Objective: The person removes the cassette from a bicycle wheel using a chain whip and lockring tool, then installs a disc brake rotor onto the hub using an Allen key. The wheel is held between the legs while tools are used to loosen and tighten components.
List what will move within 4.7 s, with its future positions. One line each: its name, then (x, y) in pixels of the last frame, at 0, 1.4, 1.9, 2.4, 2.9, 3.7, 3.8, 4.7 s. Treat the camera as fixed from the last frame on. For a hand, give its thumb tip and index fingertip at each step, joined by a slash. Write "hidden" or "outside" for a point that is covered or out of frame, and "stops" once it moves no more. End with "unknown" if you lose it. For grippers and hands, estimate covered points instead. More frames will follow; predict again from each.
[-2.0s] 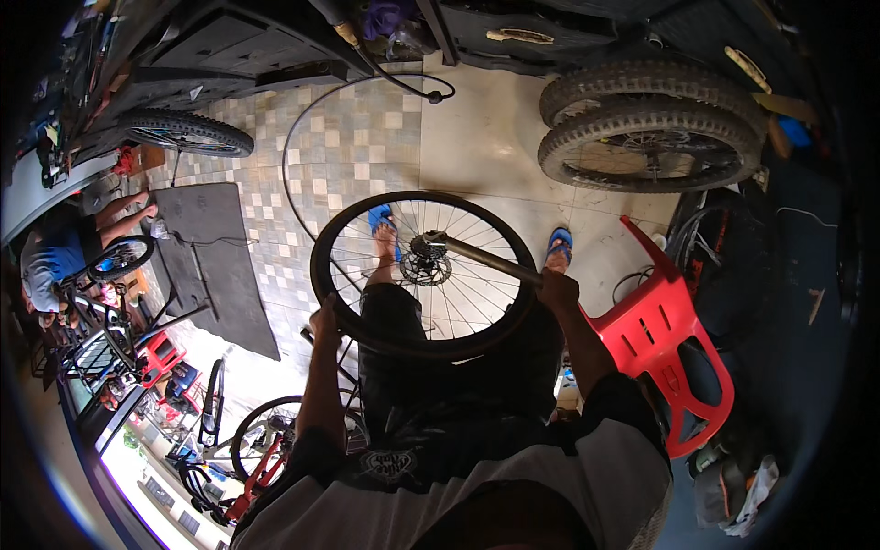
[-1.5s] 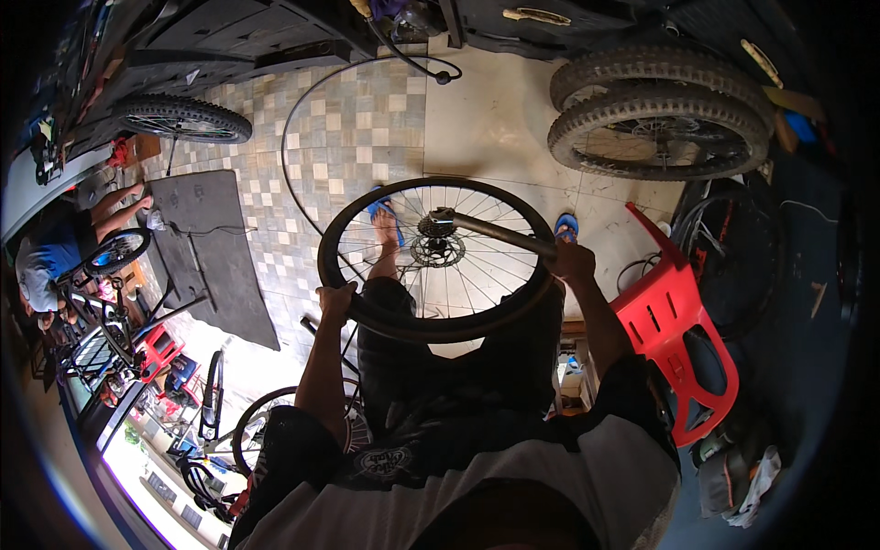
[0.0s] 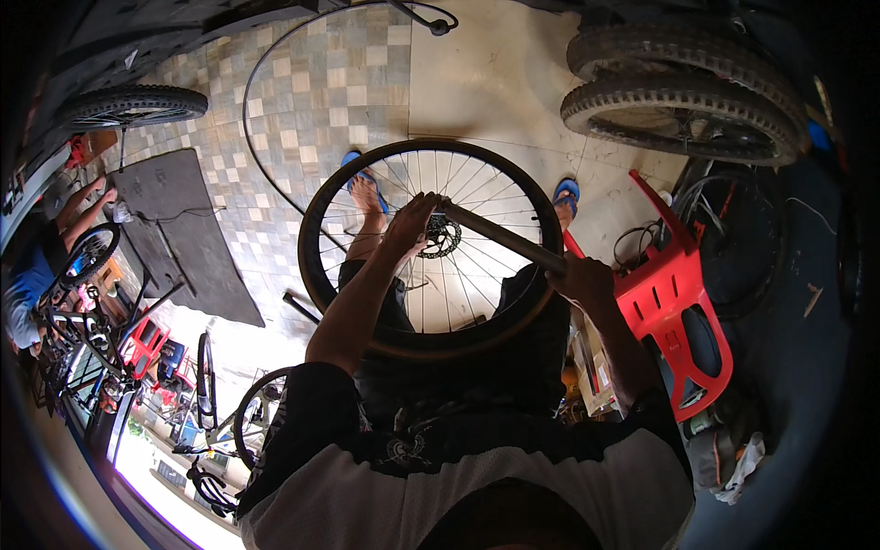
long metal pipe: (509, 241) (514, 221) (517, 212) (522, 212) (517, 210) (513, 207) stops
left hand: (422, 226)/(439, 198) (326, 277)/(318, 293) (341, 277)/(323, 289) (338, 280)/(323, 294) (337, 275)/(327, 290) (332, 274)/(320, 288) stops
right hand: (548, 274)/(568, 265) (557, 241)/(573, 225) (563, 233)/(579, 221) (571, 228)/(583, 217) (564, 229)/(576, 217) (561, 222)/(571, 213) stops

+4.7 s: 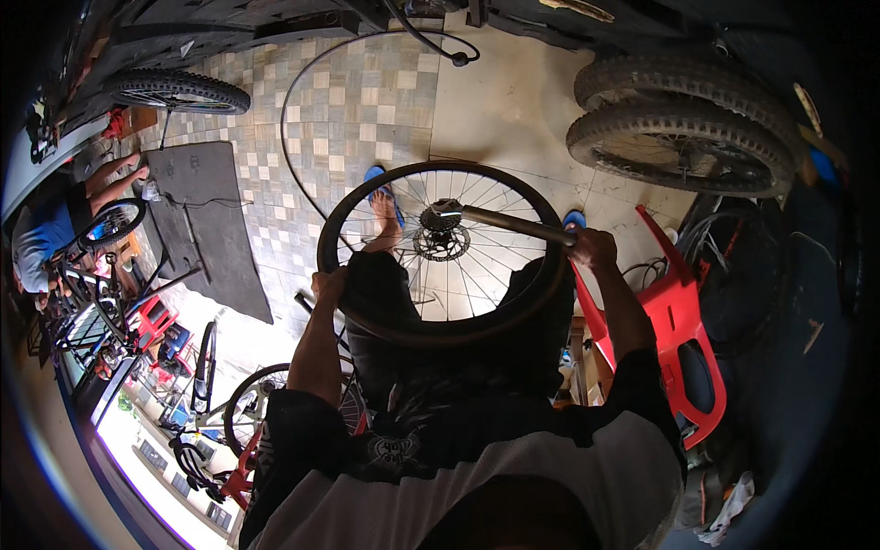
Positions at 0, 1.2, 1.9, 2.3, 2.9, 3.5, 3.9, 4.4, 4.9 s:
black bicycle wheel with cassette and rotor: (443, 250) (431, 241) (399, 231) (314, 136) (270, 120) (369, 101) (388, 102) (352, 106) (300, 119)
long metal pipe: (523, 225) (446, 153) (411, 176) (303, 111) (262, 49) outside outside outside (306, 27)
adjustable wrench: (450, 209) (328, 125) (224, 128) (224, 128) (224, 128) (224, 128) (237, 135) (241, 147) (203, 194)
left hand: (347, 270)/(332, 280) (333, 254)/(317, 263) (336, 209)/(351, 213) (291, 104)/(297, 119) (259, 147)/(280, 144) (241, 116)/(247, 127) (256, 126)/(252, 140) (259, 150)/(261, 158) (240, 188)/(245, 198)
right hand: (567, 247)/(577, 237) (491, 160)/(500, 148) (458, 223)/(483, 218) (361, 186)/(393, 180) (298, 124)/(308, 107) (343, 111)/(333, 86) (348, 106)/(347, 88) (315, 109)/(319, 90) (335, 124)/(345, 103)

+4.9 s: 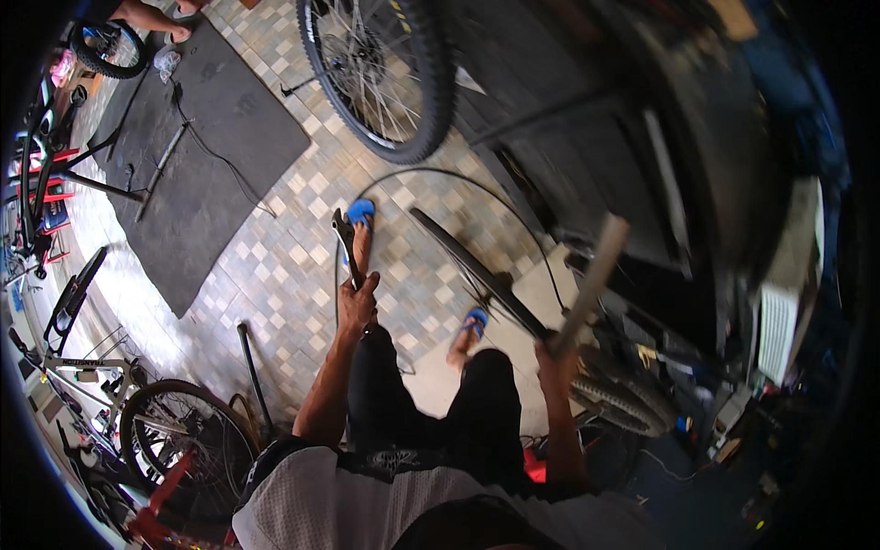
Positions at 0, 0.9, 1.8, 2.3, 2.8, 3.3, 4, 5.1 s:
black bicycle wheel with cassette and rotor: (488, 286) (507, 374) (524, 366) (546, 384) (531, 379) (531, 383) (517, 383) (503, 386)
long metal pipe: (590, 286) (536, 426) (721, 421) (732, 400) (731, 374) (734, 415) stops
adjustable wrench: (349, 258) (465, 386) (518, 383) (554, 398) (538, 391) (542, 395) (538, 404) (563, 422)
left hand: (375, 275)/(370, 287) (474, 372)/(466, 367) (507, 382)/(493, 375) (533, 400)/(520, 396) (518, 395)/(506, 390) (521, 397)/(511, 390) (523, 407)/(511, 399) (499, 405)/(479, 397)
right hand: (539, 346)/(551, 337) (522, 437)/(532, 434) (693, 435)/(702, 429) (705, 406)/(716, 397) (710, 386)/(723, 374) (704, 404)/(722, 396) (513, 389)/(521, 380) (541, 398)/(542, 396)

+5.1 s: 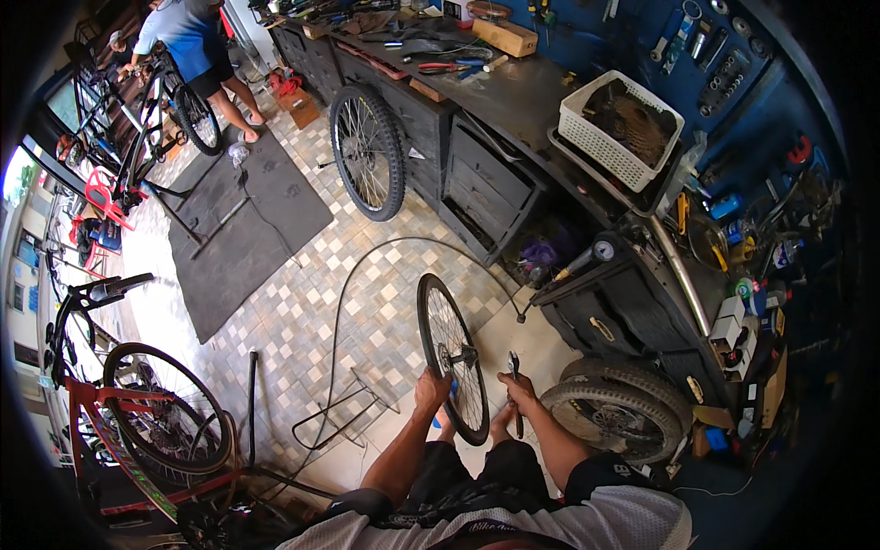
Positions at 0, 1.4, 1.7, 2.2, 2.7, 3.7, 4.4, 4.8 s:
black bicycle wheel with cassette and rotor: (454, 357) (464, 404) (454, 393) (444, 414) (447, 419) (437, 432) (449, 427) (445, 431)
adjustable wrench: (516, 382) (539, 401) (497, 398) (476, 419) (467, 432) (459, 425) (469, 419) (468, 421)
left hand: (451, 374)/(435, 374) (458, 470)/(445, 465) (442, 440)/(435, 439) (469, 478)/(445, 477) (477, 481)/(452, 480) (415, 444)/(410, 432) (448, 429)/(453, 395) (443, 422)/(456, 402)
right hand: (497, 376)/(501, 380) (541, 396)/(533, 400) (495, 390)/(492, 400) (471, 408)/(469, 417) (463, 411)/(460, 421) (451, 413)/(453, 425) (456, 405)/(466, 423) (460, 410)/(460, 418)

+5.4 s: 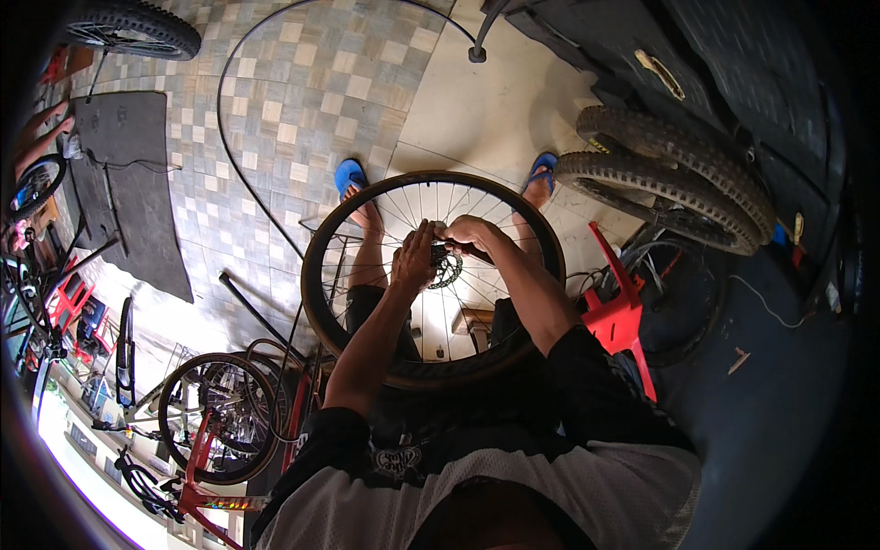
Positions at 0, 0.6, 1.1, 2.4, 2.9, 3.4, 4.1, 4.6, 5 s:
long metal pipe: hidden hidden hidden (534, 258) (516, 255) (516, 242) (517, 239) (522, 237) (516, 235)
adjustable wrench: (458, 243) (469, 241) (469, 233) (440, 223) (434, 220) (435, 215) (437, 211) (439, 214) (432, 214)
left hand: (429, 259)/(431, 222) (427, 254)/(427, 217) (428, 246)/(430, 216) (424, 245)/(428, 211) (421, 246)/(425, 210) (423, 240)/(428, 205) (423, 235)/(426, 202) (430, 235)/(430, 203) (340, 279)/(309, 281)
right hand: (430, 230)/(444, 245) (580, 253)/(584, 237) unknown

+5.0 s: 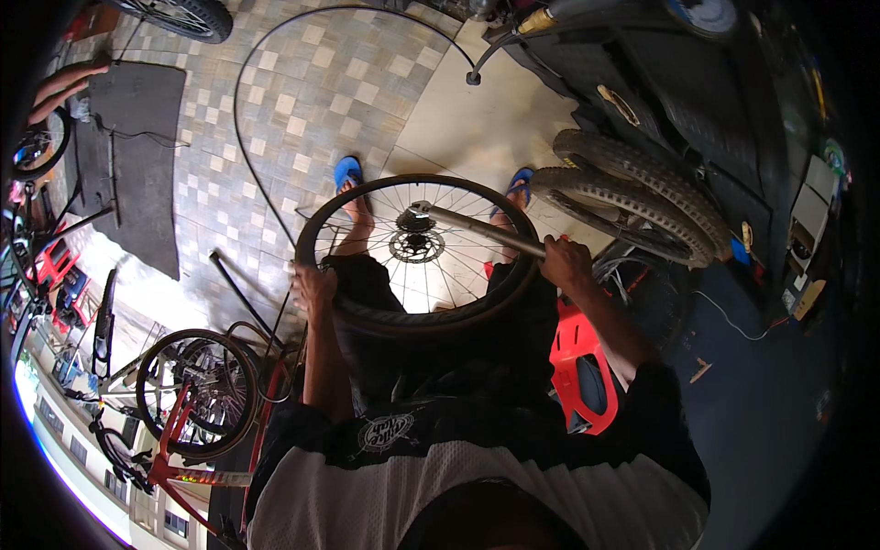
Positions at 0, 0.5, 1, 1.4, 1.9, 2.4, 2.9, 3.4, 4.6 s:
black bicycle wheel with cassette and rotor: (417, 250) (416, 246) (417, 251) (416, 250) (417, 250) (416, 248) (416, 253) (412, 257) (367, 265)
long metal pipe: (492, 232) (489, 226) (488, 232) (489, 230) (491, 226) (490, 227) (490, 229) (487, 230) (448, 208)
adjustable wrench: (422, 209) (420, 207) (421, 212) (420, 211) (424, 208) (421, 209) (421, 217) (417, 218) (393, 234)
left hand: (336, 260)/(307, 260) (324, 268)/(319, 279) (332, 276)/(324, 289) (332, 276)/(322, 287) (331, 277)/(323, 290) (330, 277)/(323, 289) (327, 278)/(316, 290) (324, 285)/(315, 297) (384, 235)/(373, 226)
right hand: (541, 260)/(551, 249) (541, 251)/(547, 245) (540, 253)/(547, 247) (539, 250)/(546, 244) (542, 248)/(551, 242) (540, 248)/(548, 243) (540, 248)/(545, 239) (534, 242)/(542, 238) (475, 189)/(471, 189)

